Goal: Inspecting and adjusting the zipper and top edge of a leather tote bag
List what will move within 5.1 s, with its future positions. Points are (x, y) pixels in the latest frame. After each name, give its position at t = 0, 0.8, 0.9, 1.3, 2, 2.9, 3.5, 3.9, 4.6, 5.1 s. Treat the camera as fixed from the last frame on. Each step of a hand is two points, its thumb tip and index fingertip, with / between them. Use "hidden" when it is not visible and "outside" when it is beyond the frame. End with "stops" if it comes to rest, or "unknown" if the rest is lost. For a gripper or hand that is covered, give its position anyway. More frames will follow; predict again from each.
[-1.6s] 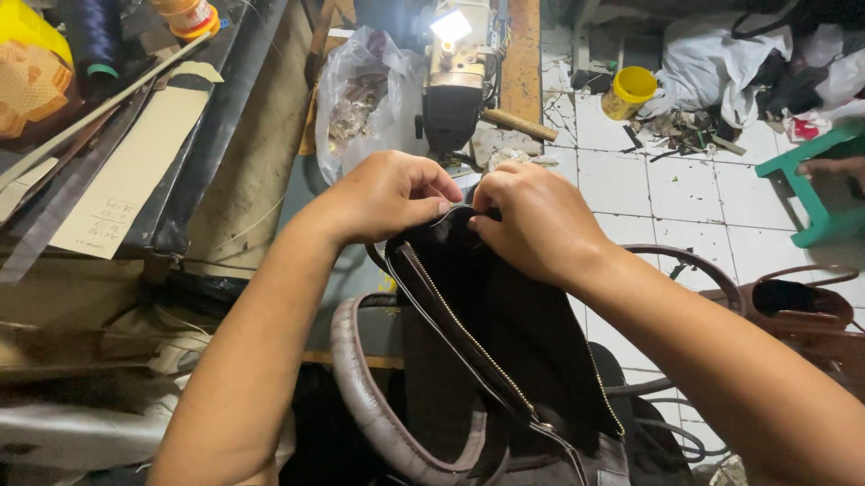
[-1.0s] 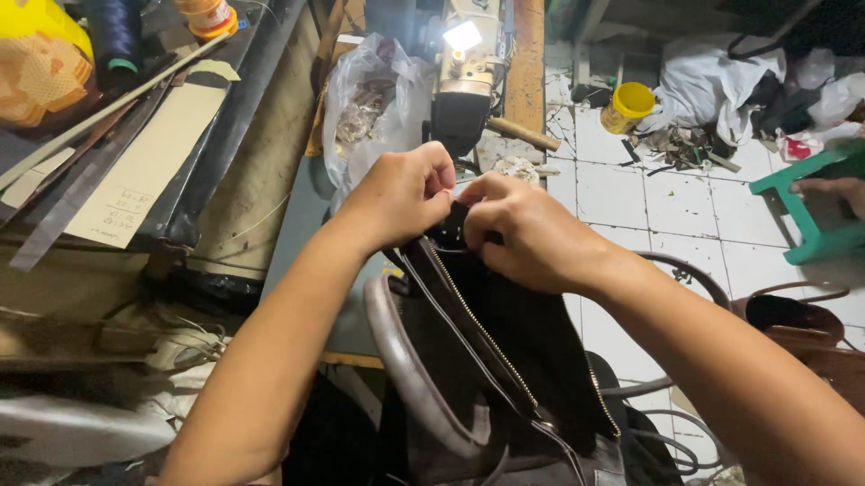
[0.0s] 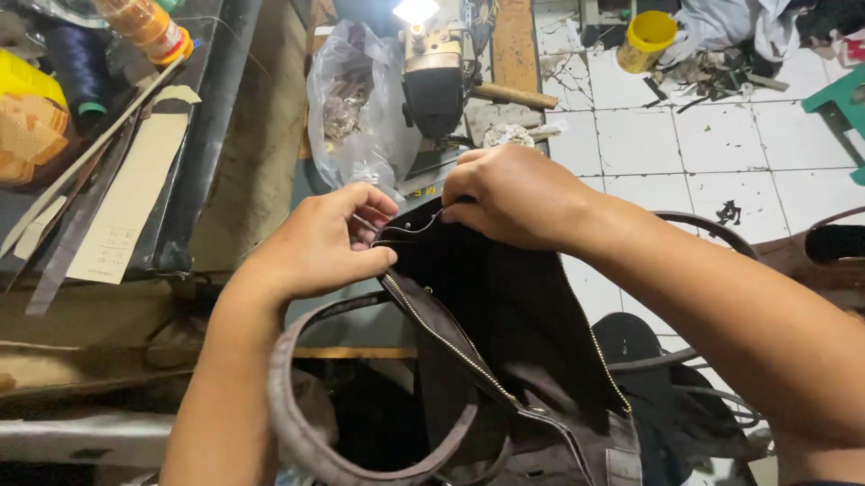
left hand: (390, 257)/(393, 219) (402, 243)/(392, 215) (411, 238)/(402, 216) (417, 227)/(409, 224) (392, 248)/(397, 214) (418, 232)/(411, 221) (419, 218)/(412, 218) (423, 215)/(411, 215) (429, 201)/(423, 202) (428, 200)/(424, 202)
right hand: (451, 214)/(454, 210) (445, 208)/(460, 203) (444, 211)/(459, 206) (447, 212)/(458, 206) (449, 211)/(458, 209) (452, 204)/(460, 205) (450, 206)/(460, 205) (448, 207)/(462, 207) (503, 210)/(481, 179) (498, 212)/(519, 220)

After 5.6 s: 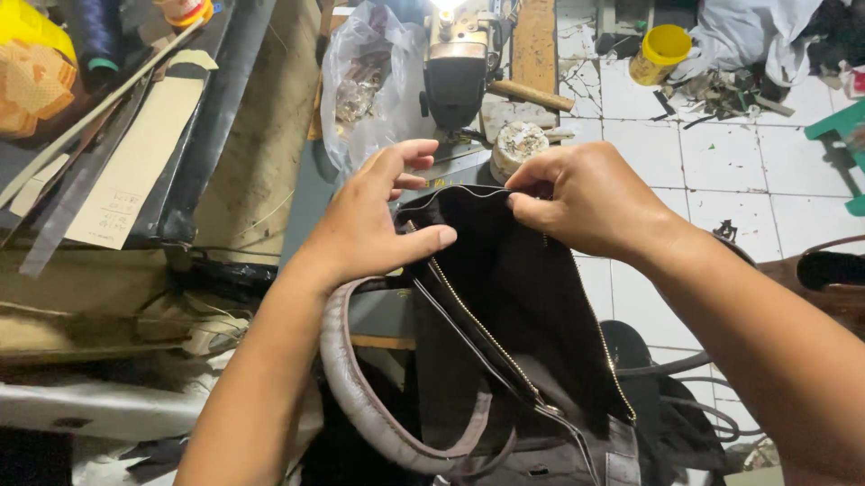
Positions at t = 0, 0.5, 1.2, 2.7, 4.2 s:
left hand: (444, 240)/(433, 146) (383, 251)/(408, 195) (446, 205)/(447, 196) (459, 210)/(460, 197) (458, 217)/(460, 200)

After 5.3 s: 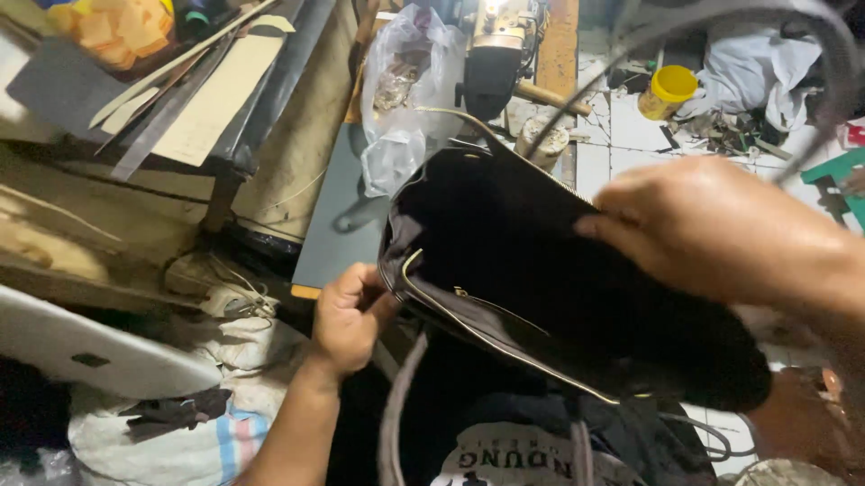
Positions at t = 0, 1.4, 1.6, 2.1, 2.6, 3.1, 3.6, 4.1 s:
dark brown leather tote bag: (547, 290) (450, 198) (474, 205) (482, 203) (476, 195) (479, 195) (480, 204) (477, 202)
left hand: (404, 294)/(394, 288) (418, 256)/(423, 196) (445, 254)/(454, 213) (486, 264)/(482, 250) (483, 255)/(480, 255) (487, 260)/(481, 256) (486, 257)/(478, 258) (473, 255)/(481, 214)
right hand: (583, 232)/(642, 238) (505, 255)/(509, 233) (543, 251)/(543, 232) (518, 252)/(510, 244) (502, 246)/(511, 258) (504, 233)/(503, 249) (504, 262)/(500, 248) (497, 258)/(500, 246)

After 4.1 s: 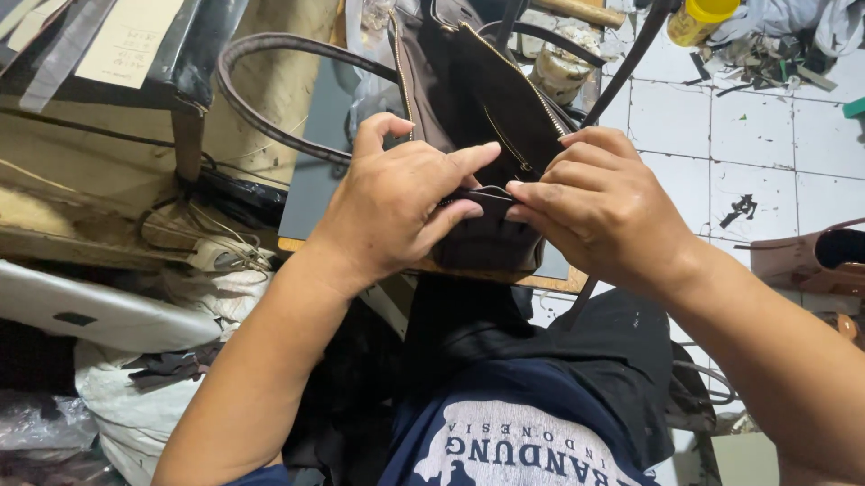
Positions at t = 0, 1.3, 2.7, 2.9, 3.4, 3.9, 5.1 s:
dark brown leather tote bag: (484, 135) (473, 127) (471, 123) (469, 123) (470, 123) (473, 118) (477, 126)
left hand: (477, 203)/(489, 150) (480, 197)/(483, 188) (477, 207)/(473, 203) (473, 205)/(465, 199) (477, 205)/(470, 198) (481, 221)/(486, 213) (488, 242)/(499, 211)
right hand: (507, 206)/(512, 191) (486, 203)/(498, 186) (489, 217)/(492, 214) (487, 212)/(490, 204) (478, 220)/(489, 219) (490, 226)/(504, 219) (508, 242)/(523, 232)

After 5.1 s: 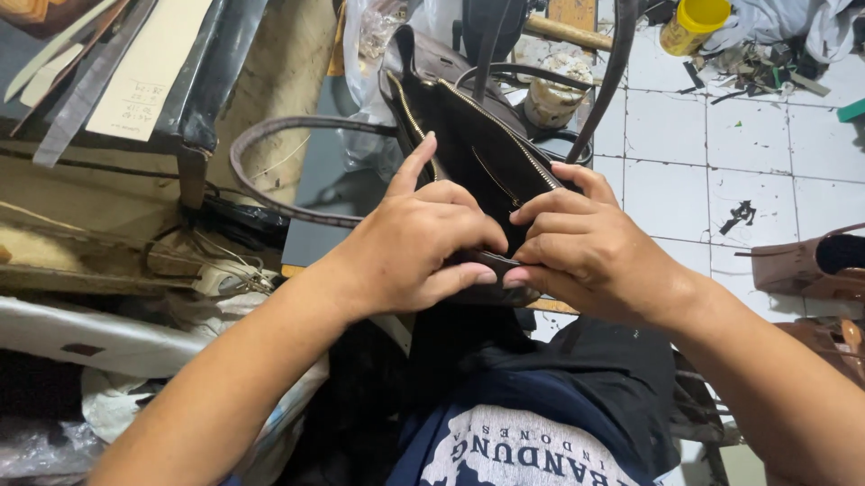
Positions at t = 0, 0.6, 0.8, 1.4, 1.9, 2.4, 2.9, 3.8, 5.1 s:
dark brown leather tote bag: (476, 165) (479, 157) (477, 160) (476, 160) (474, 171) (476, 154) (461, 156) (472, 149) (474, 147)
left hand: (489, 276)/(499, 247) (497, 272)/(479, 259) (477, 269)/(474, 255) (488, 249)/(478, 243) (489, 285)/(481, 245) (427, 234)/(416, 226) (496, 266)/(490, 221) (501, 262)/(495, 241) (511, 260)/(506, 250)
right hand: (509, 277)/(523, 266) (508, 277)/(520, 268) (516, 270)/(525, 261) (501, 255)/(506, 262) (568, 288)/(517, 195) (558, 237)/(570, 208) (550, 237)/(528, 211) (529, 251)/(514, 231) (528, 257)/(521, 245)

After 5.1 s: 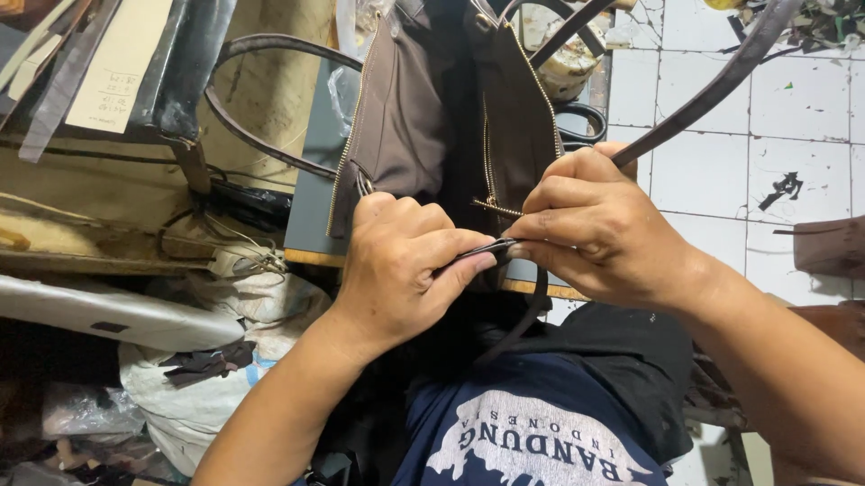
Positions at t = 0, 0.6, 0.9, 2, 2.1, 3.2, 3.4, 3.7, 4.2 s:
dark brown leather tote bag: (453, 132) (453, 139) (449, 138) (460, 156) (461, 157) (471, 191) (474, 194) (461, 188) (450, 171)
left hand: (493, 254)/(489, 242) (499, 257)/(493, 261) (490, 264)/(481, 260) (459, 279)/(459, 238) (451, 283)/(452, 205) (480, 283)/(477, 270) (479, 289)/(478, 278) (472, 273)/(476, 259) (463, 274)/(455, 261)
right hand: (511, 251)/(504, 238) (506, 265)/(500, 247) (512, 268)/(504, 256) (528, 269)/(525, 260) (530, 272)/(529, 264) (513, 279)/(500, 264) (497, 305)/(495, 297) (486, 287)/(490, 272) (481, 278)/(486, 272)

